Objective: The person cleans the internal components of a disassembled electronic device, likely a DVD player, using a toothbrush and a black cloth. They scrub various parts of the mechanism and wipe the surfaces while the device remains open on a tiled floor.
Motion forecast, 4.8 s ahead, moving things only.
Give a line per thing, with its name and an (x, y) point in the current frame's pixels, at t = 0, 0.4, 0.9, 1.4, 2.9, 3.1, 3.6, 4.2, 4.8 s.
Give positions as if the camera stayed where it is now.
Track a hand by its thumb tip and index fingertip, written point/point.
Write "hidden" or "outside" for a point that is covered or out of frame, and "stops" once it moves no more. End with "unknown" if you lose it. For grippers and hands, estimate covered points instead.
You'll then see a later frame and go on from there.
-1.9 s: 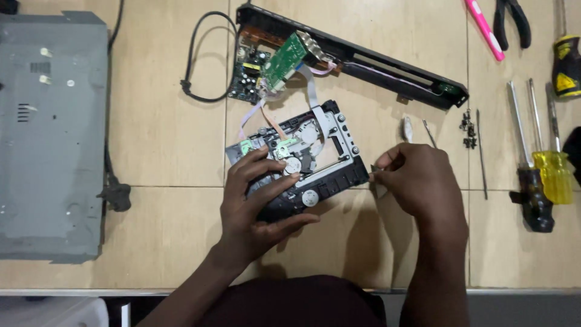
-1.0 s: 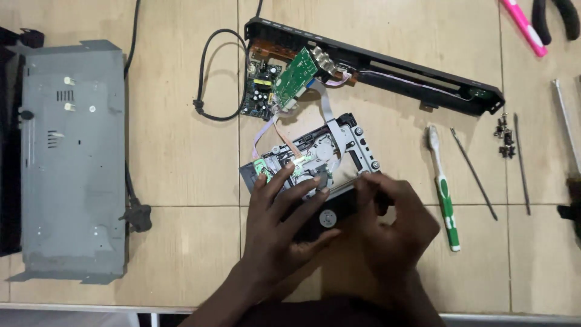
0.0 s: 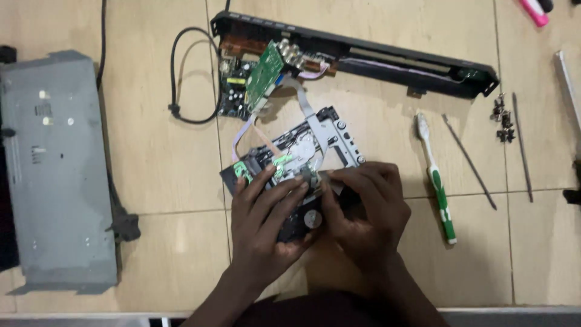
small flat metal blade: (334, 185) (336, 174) (324, 180) (319, 182) (320, 178) (326, 180) (326, 184) stops
right hand: (327, 178)/(332, 176) (347, 177)/(346, 172) (335, 180)/(334, 180) (331, 180)/(331, 180) (331, 182)/(332, 178) (336, 184)/(337, 178) (337, 185)/(339, 186) (334, 183)/(332, 186) (334, 184)/(332, 187)

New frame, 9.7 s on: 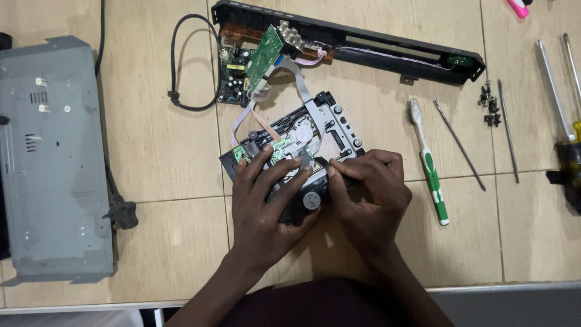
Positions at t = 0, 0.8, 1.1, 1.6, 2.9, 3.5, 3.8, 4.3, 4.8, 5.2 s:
right hand: (333, 165)/(334, 167) (336, 170)/(334, 166) (339, 170)/(336, 169) (334, 164)/(336, 164) (328, 154)/(330, 150) (329, 157)/(332, 157) (330, 159)/(331, 159) stops

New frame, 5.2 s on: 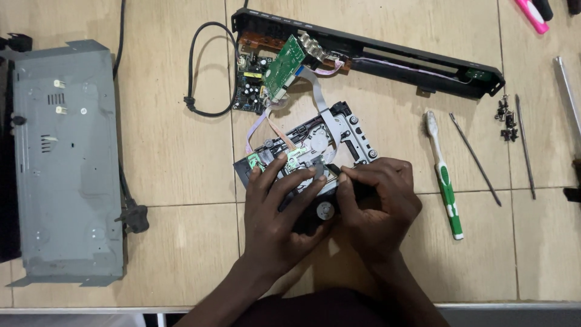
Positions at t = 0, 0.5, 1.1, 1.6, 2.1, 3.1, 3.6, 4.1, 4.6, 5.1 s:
small flat metal blade: (334, 169) (331, 168) (329, 164) (331, 167) (329, 161) (328, 166) (330, 161) (308, 160) (306, 160) (386, 174)
left hand: (328, 210)/(323, 179) (329, 210)/(323, 179) (324, 210)/(323, 180) (330, 208)/(324, 180) (329, 212)/(322, 182) (320, 209)/(312, 184) (313, 214)/(297, 190) (310, 215)/(291, 199) (312, 215)/(295, 200) (303, 248)/(307, 251)
right hand: (344, 171)/(345, 173) (340, 170)/(344, 172) (338, 165)/(340, 165) (341, 168)/(340, 168) (339, 165)/(339, 164) (341, 165)/(337, 160) (335, 164)/(343, 146) (315, 154)/(310, 150) (311, 154)/(308, 150) (396, 184)/(393, 190)

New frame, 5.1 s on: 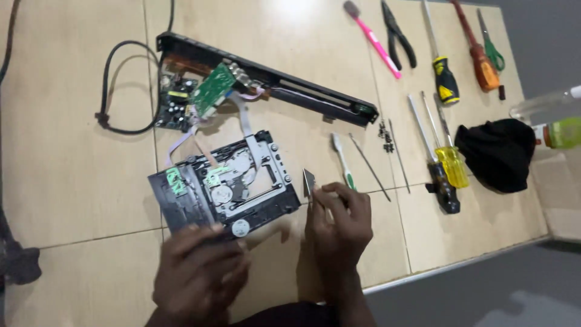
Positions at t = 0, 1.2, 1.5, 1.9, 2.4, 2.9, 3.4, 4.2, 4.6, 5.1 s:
small flat metal blade: (309, 182) (393, 168) stops
thin metal screwdriver shaft: (369, 167) (369, 167) (379, 172) (346, 166) (288, 157) (281, 163) (275, 164) (285, 153) stops
left hand: (242, 256)/(246, 259) (304, 265)/(294, 269) (268, 244)/(263, 240) (226, 228)/(211, 204) (244, 224)/(220, 196) (235, 223)/(213, 203) (230, 224)/(213, 202) (233, 218)/(215, 201) (231, 217)/(215, 201) (226, 216)/(216, 198)
right hand: (317, 189)/(315, 194) (380, 188)/(390, 181) (393, 190)/(393, 184) (320, 159)/(325, 138) (246, 170)/(248, 167) (242, 172)/(239, 172) (236, 174)/(229, 173) (241, 170)/(244, 164) (243, 168)/(247, 163) (246, 168)/(249, 162)

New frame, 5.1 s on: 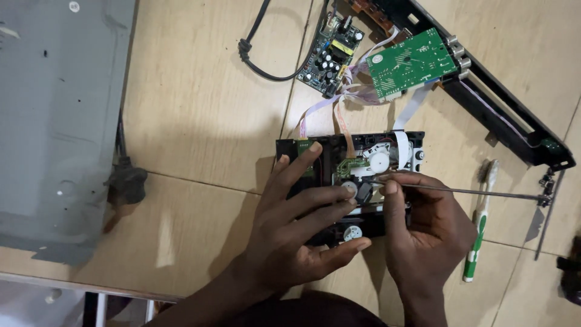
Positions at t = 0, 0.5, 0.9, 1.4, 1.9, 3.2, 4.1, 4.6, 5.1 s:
thin metal screwdriver shaft: (458, 191) (472, 206) (460, 220) (454, 218) (452, 210) (453, 193) (453, 205) (450, 205) (443, 212)
left hand: (368, 240)/(355, 207) (364, 232)/(364, 206) (370, 230)/(365, 206) (371, 229)/(372, 206) (363, 229)/(366, 208) (332, 201)/(341, 193) (337, 190)/(348, 187) (342, 189)/(346, 185) (339, 186)/(336, 190)
right hand: (394, 181)/(400, 174) (408, 185)/(407, 180) (413, 200)/(422, 195) (412, 200)/(414, 195) (408, 198)/(405, 189) (390, 180)/(397, 175) (387, 183)/(399, 180) (384, 183)/(397, 182) (383, 187)/(386, 187)

